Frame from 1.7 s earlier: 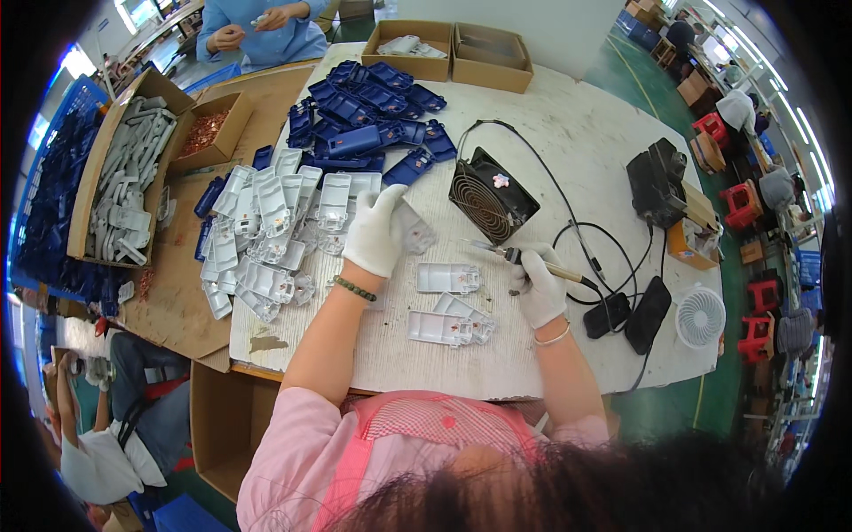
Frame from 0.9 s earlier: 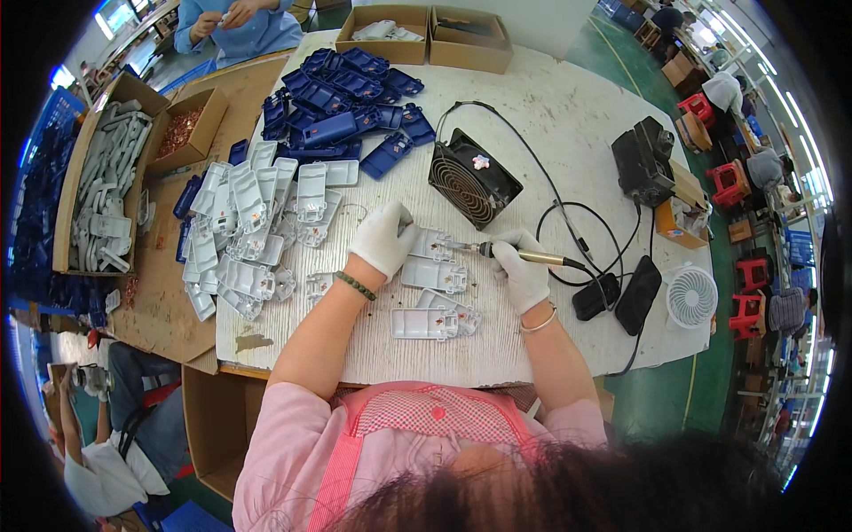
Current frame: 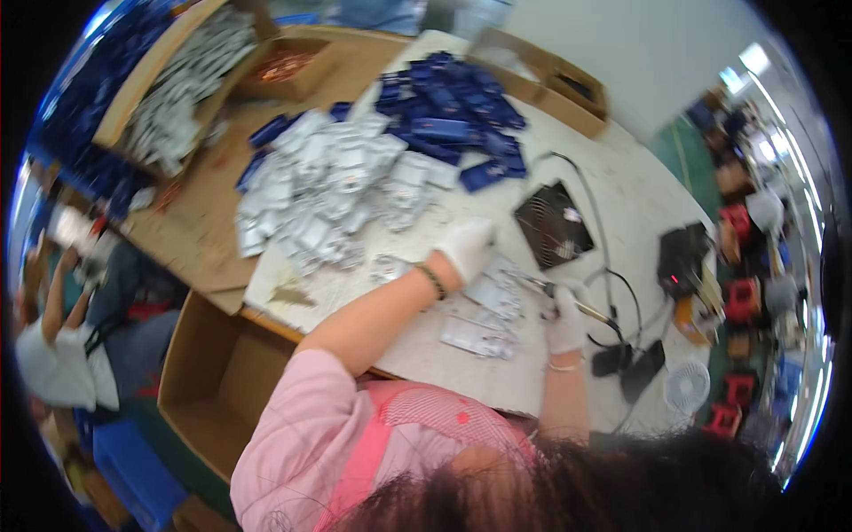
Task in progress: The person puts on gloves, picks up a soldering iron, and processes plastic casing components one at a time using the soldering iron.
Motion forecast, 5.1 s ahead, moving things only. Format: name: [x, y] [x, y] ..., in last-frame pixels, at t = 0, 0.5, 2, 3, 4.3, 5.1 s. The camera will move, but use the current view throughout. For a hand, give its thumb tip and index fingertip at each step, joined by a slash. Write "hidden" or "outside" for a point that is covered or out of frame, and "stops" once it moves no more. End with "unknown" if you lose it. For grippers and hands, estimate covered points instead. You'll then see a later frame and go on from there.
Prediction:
soldering iron: [567, 298] [564, 305] [582, 296] [584, 288] [570, 289] [565, 290]
large open cardboard box: [224, 386] [224, 386] [234, 382] [224, 382] [232, 357] [230, 358]
white plastic casing: [391, 269] [391, 269] [391, 269] [391, 269] [391, 269] [409, 265]
left hand: [493, 246]/[487, 244] [492, 250]/[485, 245] [305, 403]/[291, 376] [247, 452]/[250, 438] [327, 337]/[323, 347] [393, 244]/[403, 238]
right hand: [561, 290]/[555, 292] [555, 293]/[552, 293] [577, 277]/[570, 282] [575, 269]/[569, 271] [564, 277]/[556, 280] [553, 274]/[546, 274]

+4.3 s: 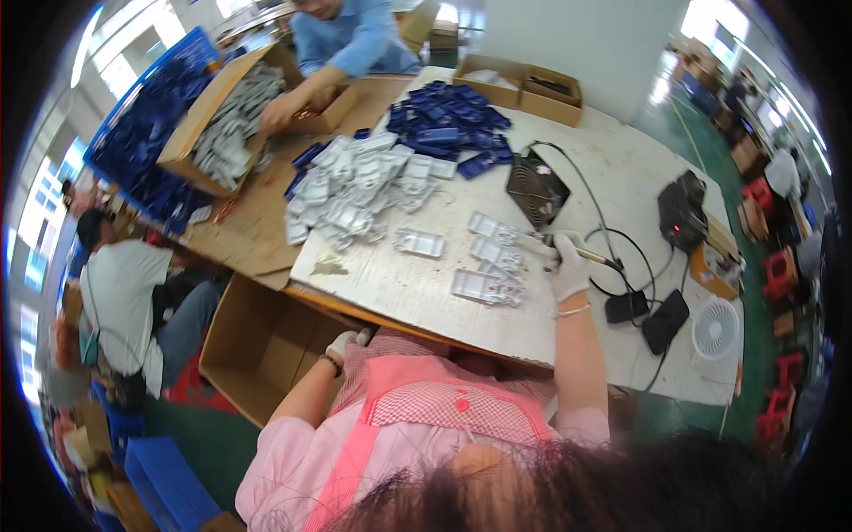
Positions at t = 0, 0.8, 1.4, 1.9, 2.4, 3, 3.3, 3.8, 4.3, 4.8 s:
soldering iron: [570, 247] [566, 250] [573, 256] [561, 257] [557, 255] [555, 258] [563, 256] stops
large open cardboard box: [277, 348] [275, 331] [273, 309] stops
white plastic casing: [419, 242] [429, 246] [503, 228] [498, 222] [498, 218] [500, 211] [495, 210] [490, 201] stops
white plastic casing: [422, 176] [422, 176] [422, 176] [422, 176] [422, 176] [422, 176] [422, 176] [421, 172] [454, 198] [494, 234]
left hand: [366, 336]/[363, 348] [415, 235]/[423, 231] [473, 217]/[469, 212] [479, 224]/[473, 221] [481, 223]/[474, 220] [482, 221]/[475, 218] [480, 221]/[471, 217] [439, 192]/[431, 189] [441, 193]/[448, 163] [479, 219]/[471, 217]
right hand: [561, 237]/[556, 242] [551, 236]/[546, 239] [561, 243]/[556, 248] [550, 248]/[547, 250] [546, 248]/[543, 246] [543, 253]/[541, 253] [553, 249]/[550, 251] [559, 245]/[555, 248] [561, 245]/[556, 248] [553, 248]/[549, 249]

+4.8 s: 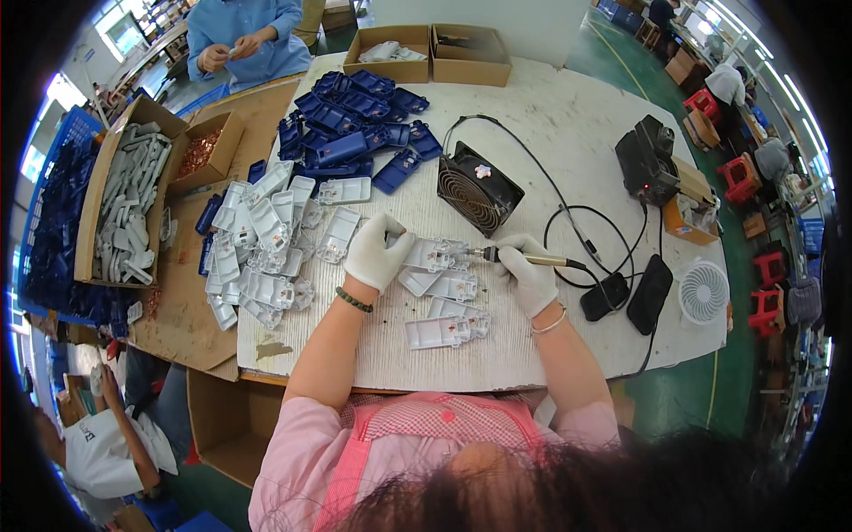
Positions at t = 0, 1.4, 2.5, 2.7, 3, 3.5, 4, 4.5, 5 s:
white plastic casing: [431, 254] [417, 266] [431, 273] [431, 273] [431, 273] [431, 273] [431, 273] hidden hidden
white plastic casing: [338, 235] [338, 235] [426, 250] [429, 252] [428, 253] [428, 254] [428, 254] [423, 263] [416, 255]
left hand: [409, 237]/[399, 237] [396, 231]/[387, 230] [402, 236]/[394, 231] [404, 237]/[394, 235] [404, 238]/[395, 238] [404, 240]/[396, 236] [405, 239]/[396, 237] [406, 248]/[397, 252] [364, 215]/[353, 202]

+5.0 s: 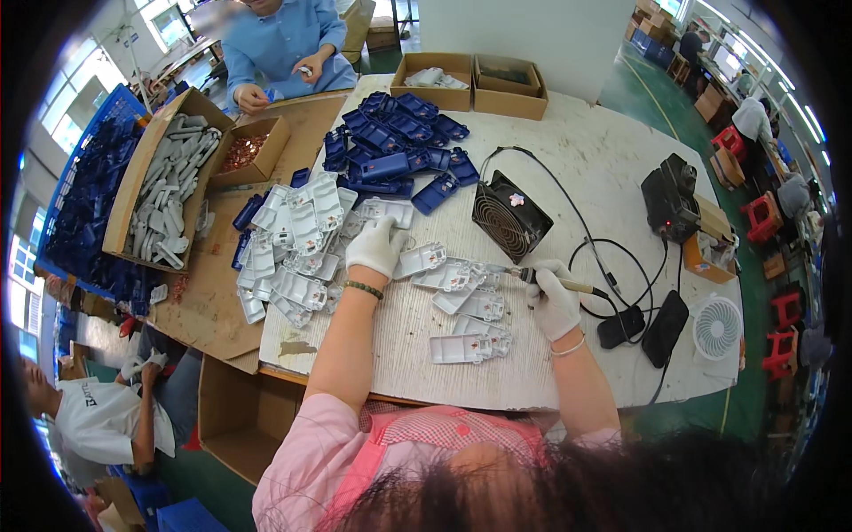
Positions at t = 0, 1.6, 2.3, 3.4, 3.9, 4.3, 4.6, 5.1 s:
soldering iron: [551, 281] [547, 283] [546, 284] [553, 282] [559, 273] [560, 267] stops
white plastic casing: [387, 211] [460, 272] [460, 272] [466, 272] hidden hidden hidden hidden
left hand: [400, 232]/[392, 218] [446, 260]/[450, 259] [445, 261]/[449, 260] [447, 261]/[451, 258] [439, 289]/[438, 256] [452, 300]/[448, 258] [440, 296]/[435, 277] [420, 325]/[405, 286]
right hand: [541, 272]/[537, 272] [535, 275]/[531, 275] [532, 278]/[527, 277] [538, 276]/[533, 276] [548, 264]/[545, 266] [548, 257]/[545, 257] stops

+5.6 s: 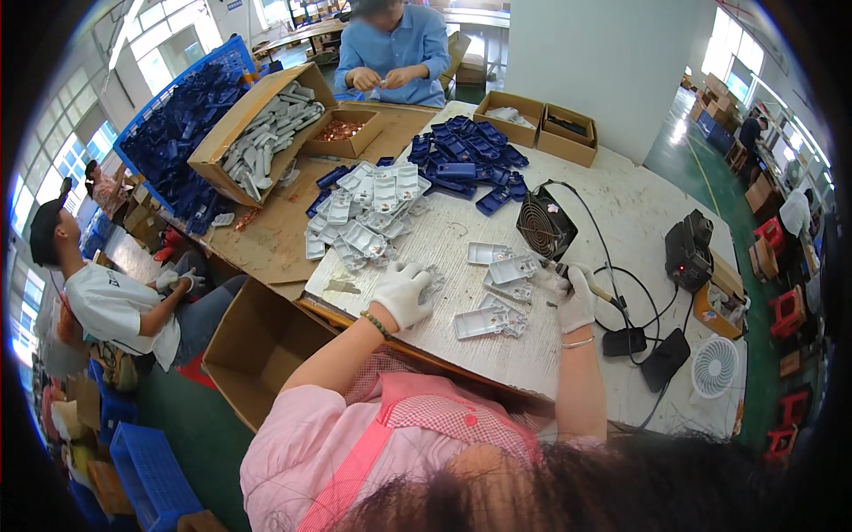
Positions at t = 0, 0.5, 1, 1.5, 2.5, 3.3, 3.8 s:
white plastic casing: [481, 322] [481, 322] [481, 322] [454, 334] hidden hidden hidden
left hand: [428, 300]/[427, 283] [306, 359]/[298, 339] [456, 341]/[490, 292] [471, 322]/[485, 300] [378, 280]/[371, 243] [476, 262]/[487, 248] [486, 254]/[483, 244]

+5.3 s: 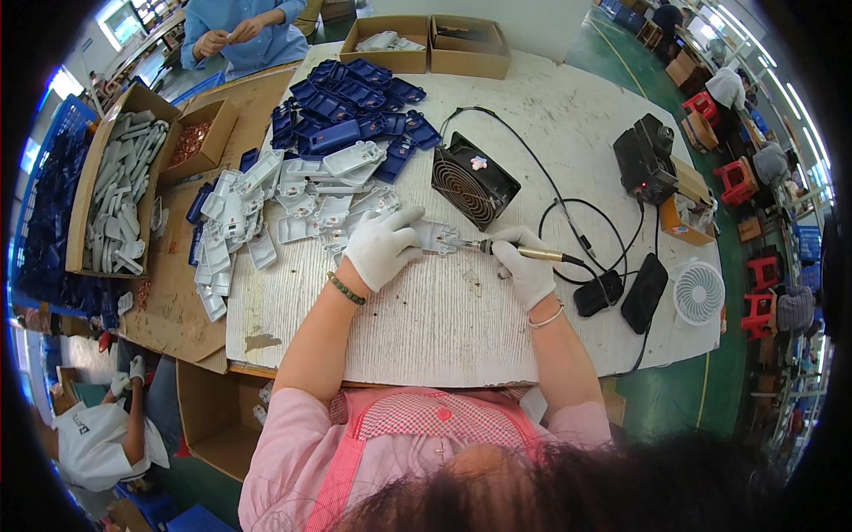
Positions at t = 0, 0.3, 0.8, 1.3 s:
white plastic casing: [433, 238] [432, 238] [450, 261] [450, 261]
left hand: [419, 255]/[410, 248] [418, 255]/[409, 249] [401, 249]/[398, 237] [393, 256]/[386, 250]
right hand: [499, 244]/[496, 244] [497, 246]/[494, 244] [516, 235]/[511, 238] [517, 235]/[514, 238]

